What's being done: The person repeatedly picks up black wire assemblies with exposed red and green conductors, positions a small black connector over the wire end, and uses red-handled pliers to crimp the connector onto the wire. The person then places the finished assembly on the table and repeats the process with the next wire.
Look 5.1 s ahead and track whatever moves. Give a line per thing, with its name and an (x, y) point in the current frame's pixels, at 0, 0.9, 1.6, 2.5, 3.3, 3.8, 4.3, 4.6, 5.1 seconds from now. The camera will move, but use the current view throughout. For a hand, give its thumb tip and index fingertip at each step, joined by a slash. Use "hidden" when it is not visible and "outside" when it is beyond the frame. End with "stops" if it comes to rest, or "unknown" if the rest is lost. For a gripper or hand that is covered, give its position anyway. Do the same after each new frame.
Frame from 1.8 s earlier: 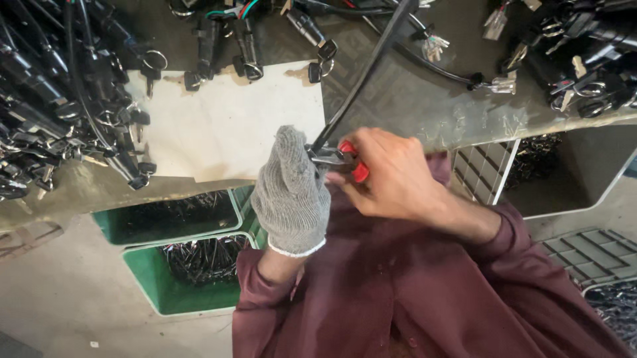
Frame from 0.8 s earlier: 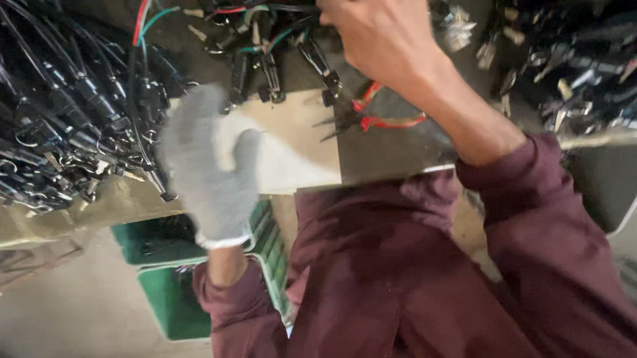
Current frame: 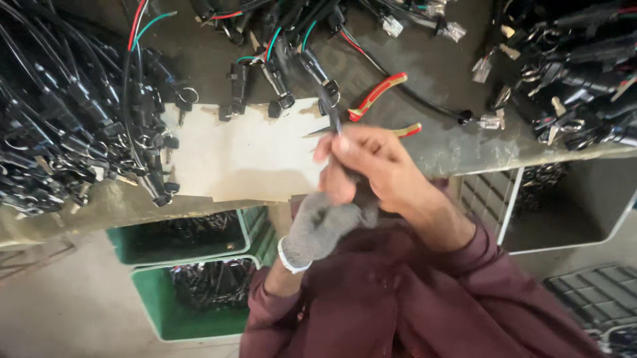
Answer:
red and yellow needle-nose pliers: (364, 111) (364, 111) (364, 111) (364, 111) (364, 111) (364, 111) (399, 154) (353, 178) (348, 177)
black key switch with cable: (343, 159) (381, 205) (305, 160) (322, 167) (322, 214) (290, 158) (342, 175) (339, 181) (329, 178)
left hand: (344, 205)/(343, 188) (371, 218)/(383, 204) (303, 187)/(321, 175) (338, 186)/(327, 156) (352, 225)/(352, 208) (300, 175)/(311, 155) (322, 195)/(332, 171) (309, 197)/(307, 157) (347, 206)/(307, 165)
right hand: (347, 141)/(325, 158) (422, 234)/(386, 217) (346, 167)/(325, 142) (356, 183)/(347, 156) (354, 214)/(360, 221) (328, 197)/(347, 129) (370, 163)/(363, 136) (337, 171)/(351, 153) (352, 186)/(351, 156)

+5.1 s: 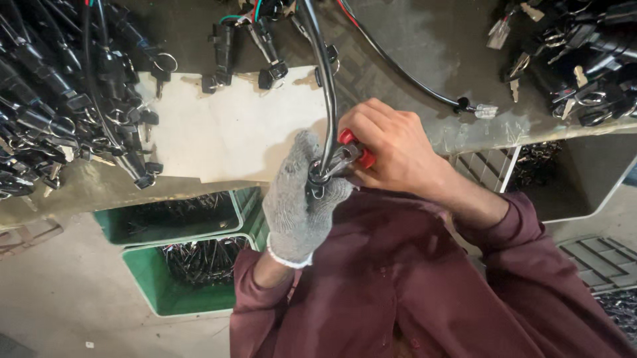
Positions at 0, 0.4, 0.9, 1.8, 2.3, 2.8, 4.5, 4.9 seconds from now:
red and yellow needle-nose pliers: (349, 153) (364, 154) (367, 158) (359, 95) stops
black key switch with cable: (327, 154) (336, 147) (353, 166) hidden hidden hidden hidden hidden
black key switch with cable: hidden hidden hidden hidden (332, 104) (360, 116) (286, 136) (305, 147)
left hand: (346, 185)/(304, 141) (331, 167)/(300, 145) (344, 204)/(332, 155) (201, 115)/(139, 73) (315, 152)/(314, 133) (319, 165)/(327, 147) (276, 161)/(309, 160) (318, 151)/(316, 135)
right hand: (351, 163)/(351, 131) (360, 159)/(375, 139) (348, 159)/(356, 140) unknown

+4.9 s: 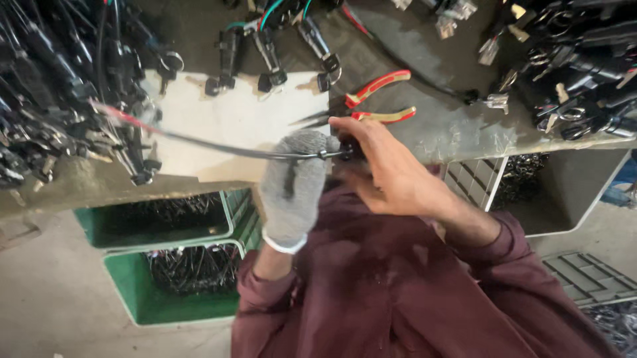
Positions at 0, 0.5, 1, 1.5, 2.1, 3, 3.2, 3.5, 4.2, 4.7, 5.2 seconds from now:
red and yellow needle-nose pliers: (360, 105) (360, 105) (360, 105) (360, 105) (360, 105) (363, 155) (364, 154) (355, 160) (353, 170) (356, 158) (372, 90)
black key switch with cable: (309, 155) (319, 172) (318, 164) (318, 165) (308, 119) (350, 170) (346, 165) (331, 163) (341, 151) (347, 166) hidden
left hand: (321, 160)/(320, 144) (337, 180)/(316, 164) (340, 173)/(322, 146) (352, 189)/(350, 160) (330, 156)/(334, 137) (359, 208)/(334, 151) (350, 204)/(325, 129) (349, 189)/(306, 139) (329, 177)/(305, 139) (336, 198)/(327, 150) (244, 120)/(199, 76)
right hand: (351, 173)/(343, 122) (354, 173)/(342, 146) (351, 172)/(342, 145) (357, 172)/(339, 165) (338, 145)/(340, 130) (354, 155)/(359, 136) (335, 158)/(367, 141) (360, 164)/(359, 137) (346, 181)/(359, 155) (345, 148)/(351, 133) unknown

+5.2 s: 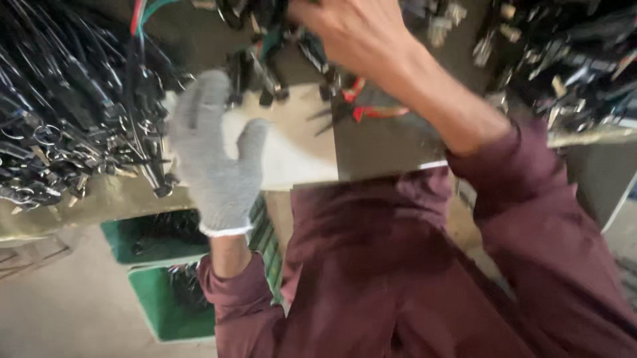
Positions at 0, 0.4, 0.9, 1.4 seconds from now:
black key switch with cable: (264, 70) (363, 152) (323, 193) (367, 192)
left hand: (252, 131)/(212, 94) (351, 182)/(353, 162) (287, 174)/(293, 158) (397, 232)/(401, 240)

